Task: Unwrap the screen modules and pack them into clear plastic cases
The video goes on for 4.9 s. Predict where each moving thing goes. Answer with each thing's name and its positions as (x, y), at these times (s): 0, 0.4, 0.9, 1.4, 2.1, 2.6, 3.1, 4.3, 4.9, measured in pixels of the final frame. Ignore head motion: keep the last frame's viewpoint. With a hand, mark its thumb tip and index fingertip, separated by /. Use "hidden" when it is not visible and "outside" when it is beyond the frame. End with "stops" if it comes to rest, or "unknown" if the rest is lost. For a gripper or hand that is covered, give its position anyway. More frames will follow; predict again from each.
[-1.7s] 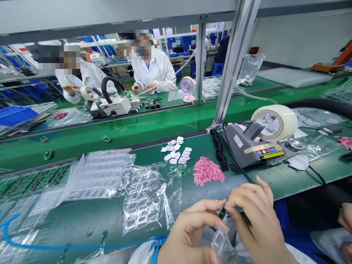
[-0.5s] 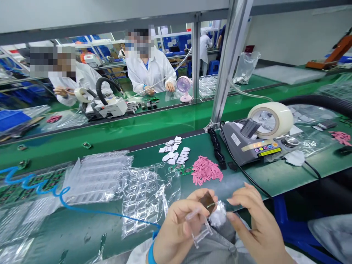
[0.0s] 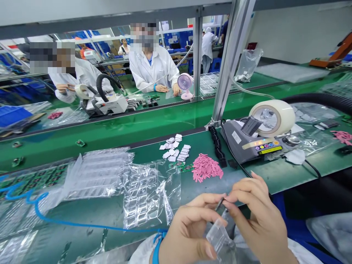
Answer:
dark screen module: (221, 208) (222, 207) (212, 198) (215, 200) (234, 231) (229, 223) (231, 226) (216, 209) (224, 213)
clear plastic case: (218, 238) (220, 235) (201, 215) (210, 226) (210, 245) (219, 257) (226, 262) (204, 231) (208, 222)
left hand: (219, 263)/(226, 226) outside/(233, 226) (194, 210)/(208, 204) (206, 229)/(220, 214) (200, 240)/(228, 240) outside/(233, 254) outside/(242, 258) (194, 231)/(213, 221) (199, 215)/(220, 218)
right hand: (228, 199)/(228, 205) (228, 199)/(230, 206) (227, 222)/(232, 232) (223, 210)/(226, 193) (254, 263)/(232, 216) (238, 217)/(242, 225) (240, 213)/(239, 225) (231, 229)/(237, 240) (235, 227)/(231, 202)

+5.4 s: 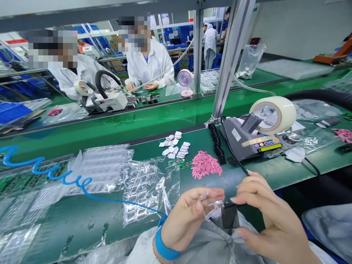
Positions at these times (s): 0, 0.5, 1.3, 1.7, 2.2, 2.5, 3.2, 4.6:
dark screen module: (229, 216) (216, 215) (185, 200) (182, 203) (199, 206) (199, 207) (173, 209) (215, 205)
clear plastic case: (212, 208) (216, 215) (185, 200) (182, 204) (199, 207) (199, 208) (173, 209) (215, 205)
pink connector strip: hidden hidden hidden hidden (197, 198) (188, 199) (172, 201) (213, 196)
left hand: (204, 205)/(216, 197) (211, 213)/(224, 207) (176, 196)/(189, 190) (174, 200)/(190, 195) (194, 198)/(208, 200) (195, 201)/(205, 207) (165, 202)/(181, 203) (207, 196)/(217, 196)
right hand: (230, 221)/(231, 204) (222, 218)/(221, 207) (201, 179)/(202, 179) (198, 174)/(201, 177) (204, 192)/(204, 202) (201, 193)/(201, 201) (185, 148)/(187, 144) (228, 192)/(218, 189)

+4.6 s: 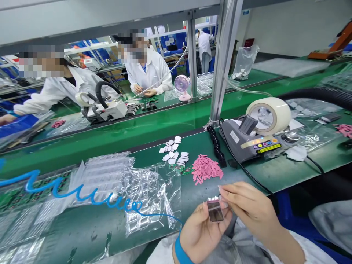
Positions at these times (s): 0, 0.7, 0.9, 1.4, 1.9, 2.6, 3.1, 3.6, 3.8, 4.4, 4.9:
dark screen module: (215, 212) (200, 206) (195, 199) (207, 207) (212, 208) (218, 220) hidden hidden hidden hidden (233, 206)
clear plastic case: (215, 212) (200, 206) (195, 200) (207, 207) (212, 208) (219, 219) (215, 224) (219, 226) (225, 225) (239, 208) (233, 206)
pink connector strip: (213, 202) (199, 196) (194, 191) (206, 197) (211, 199) hidden hidden hidden hidden (245, 204) hidden
white square backing piece: (223, 202) (210, 196) (205, 190) (221, 199) (235, 185) (222, 212) (217, 222) (219, 226) (225, 223) (239, 208) hidden
left hand: (207, 203)/(217, 202) (193, 195)/(207, 198) (189, 192)/(202, 193) (199, 196)/(217, 198) (203, 197)/(222, 204) (208, 197)/(229, 222) (210, 205)/(225, 213) (215, 209)/(227, 221) (219, 208)/(236, 217) (243, 217)/(243, 213) (225, 205)/(228, 205)
right hand: (228, 198)/(218, 195) (231, 209)/(227, 213) (222, 200)/(222, 204) (228, 196)/(212, 197) (238, 190)/(233, 175) (230, 214)/(220, 220) (228, 245)/(212, 231) (223, 233)/(215, 229) (238, 234)/(222, 211) (242, 219)/(236, 203) (271, 149)/(266, 152)

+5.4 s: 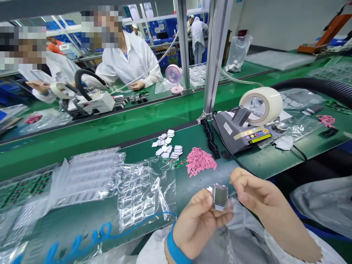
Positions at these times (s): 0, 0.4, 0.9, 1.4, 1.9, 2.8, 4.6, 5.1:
dark screen module: (221, 196) (215, 196) (200, 199) (151, 193) (162, 189) hidden hidden hidden
clear plastic case: (221, 197) (214, 196) (200, 199) (151, 193) (162, 189) hidden hidden hidden
small green circuit board: hidden hidden hidden (178, 166) (183, 163) (202, 208) (164, 141) (145, 137)
left hand: (213, 196)/(214, 201) (208, 197)/(204, 206) (204, 208)/(197, 212) (149, 195)/(147, 194) (158, 191)/(155, 187) (199, 219)/(180, 177) (166, 136)/(163, 132) (138, 120)/(134, 121)
right hand: (237, 192)/(243, 204) (217, 190)/(225, 201) (199, 198)/(208, 204) (177, 165)/(180, 161) (181, 163)/(182, 158) (217, 214)/(202, 208) (206, 182)/(200, 173) unknown

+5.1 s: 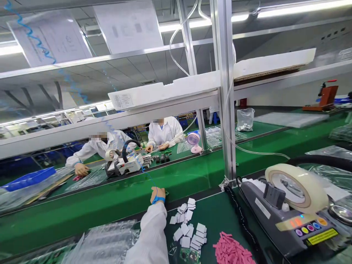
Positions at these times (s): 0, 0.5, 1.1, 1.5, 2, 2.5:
small green circuit board: (169, 204) (154, 198) stops
left hand: (166, 186)/(162, 185) (172, 240)/(169, 229) outside outside outside outside

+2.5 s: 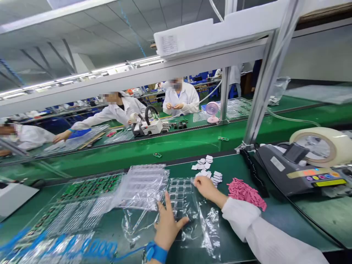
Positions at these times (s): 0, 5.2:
clear plastic wrapping sheet: (184, 216) (176, 211)
left hand: (182, 214)/(165, 194) outside
right hand: (191, 185)/(192, 182) outside

